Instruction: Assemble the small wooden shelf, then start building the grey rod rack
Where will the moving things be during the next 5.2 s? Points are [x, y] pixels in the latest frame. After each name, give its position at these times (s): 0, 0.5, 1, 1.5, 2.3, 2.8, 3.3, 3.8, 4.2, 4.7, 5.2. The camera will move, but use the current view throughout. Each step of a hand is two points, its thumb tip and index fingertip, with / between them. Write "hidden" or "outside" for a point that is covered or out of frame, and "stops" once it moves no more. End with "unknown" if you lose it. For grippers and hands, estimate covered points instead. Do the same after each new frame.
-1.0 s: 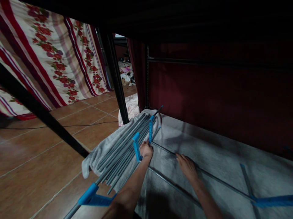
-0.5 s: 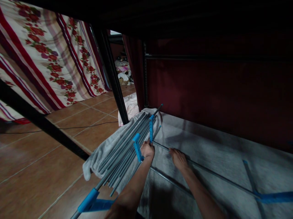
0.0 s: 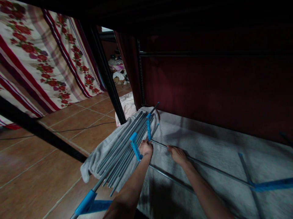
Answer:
grey rod rack frame with blue connectors: [178, 181] [177, 181] [177, 181] [178, 181] [186, 186] [187, 187] [188, 187] [186, 185] [183, 182] [184, 183] [186, 183]
right hand: [170, 150]/[167, 147] [170, 151]/[167, 147] [170, 150]/[167, 147] [169, 150]/[167, 147] [183, 157]/[183, 157] [183, 156]/[183, 157] [183, 156]/[182, 157] [183, 155]/[183, 156] [196, 161]/[195, 160] [201, 163]/[200, 164] [202, 164]/[199, 162]

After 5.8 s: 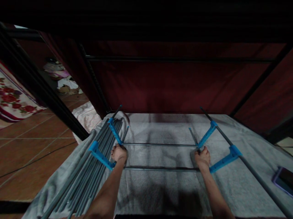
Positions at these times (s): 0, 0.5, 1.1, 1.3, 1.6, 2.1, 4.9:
grey rod rack frame with blue connectors: [161, 168] [160, 168] [168, 167] [167, 168] [166, 167] [164, 168] [167, 168]
left hand: [122, 146]/[119, 147] [121, 146]/[118, 146] [127, 145]/[126, 145] [125, 147]/[124, 146] [123, 147]/[121, 147] stops
right hand: [197, 152]/[206, 147] [199, 152]/[199, 147] [205, 151]/[206, 149] [203, 151]/[204, 149] [198, 149]/[202, 148] [196, 149]/[202, 147] [197, 152]/[204, 146]

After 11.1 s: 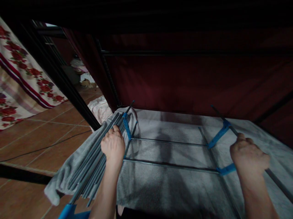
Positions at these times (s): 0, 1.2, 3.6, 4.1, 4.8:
left hand: [118, 132]/[117, 131] [125, 131]/[119, 126] unknown
right hand: [242, 144]/[239, 143] [199, 160]/[197, 152] [189, 177]/[187, 165] stops

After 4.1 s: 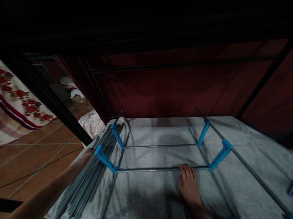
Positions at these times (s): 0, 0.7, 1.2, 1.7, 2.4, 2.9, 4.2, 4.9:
grey metal rod: hidden [123, 117] [147, 136] [154, 157] [154, 162] [155, 160] [154, 147] [154, 140]
right hand: [183, 178]/[180, 166] [184, 178]/[180, 166] [184, 178]/[179, 166] [186, 177]/[183, 166] [202, 161]/[203, 159] [202, 154]/[202, 153] [200, 130]/[199, 130] [201, 125]/[200, 125]

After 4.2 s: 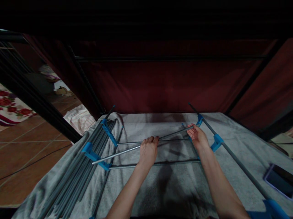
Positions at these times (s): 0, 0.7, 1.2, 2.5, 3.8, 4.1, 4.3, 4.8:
grey metal rod: [147, 143] [148, 136] [149, 130] [148, 128] [148, 123] [148, 123] [149, 123] [152, 125]
left hand: [157, 142]/[159, 138] [157, 135]/[160, 132] [155, 132]/[161, 127] [155, 129]/[161, 124] [157, 125]/[161, 122] [156, 124]/[160, 122] [155, 125]/[160, 121] [154, 128]/[160, 124]
right hand: [193, 126]/[193, 126] [194, 121]/[193, 121] [195, 124]/[195, 123] [198, 123]/[199, 121] stops

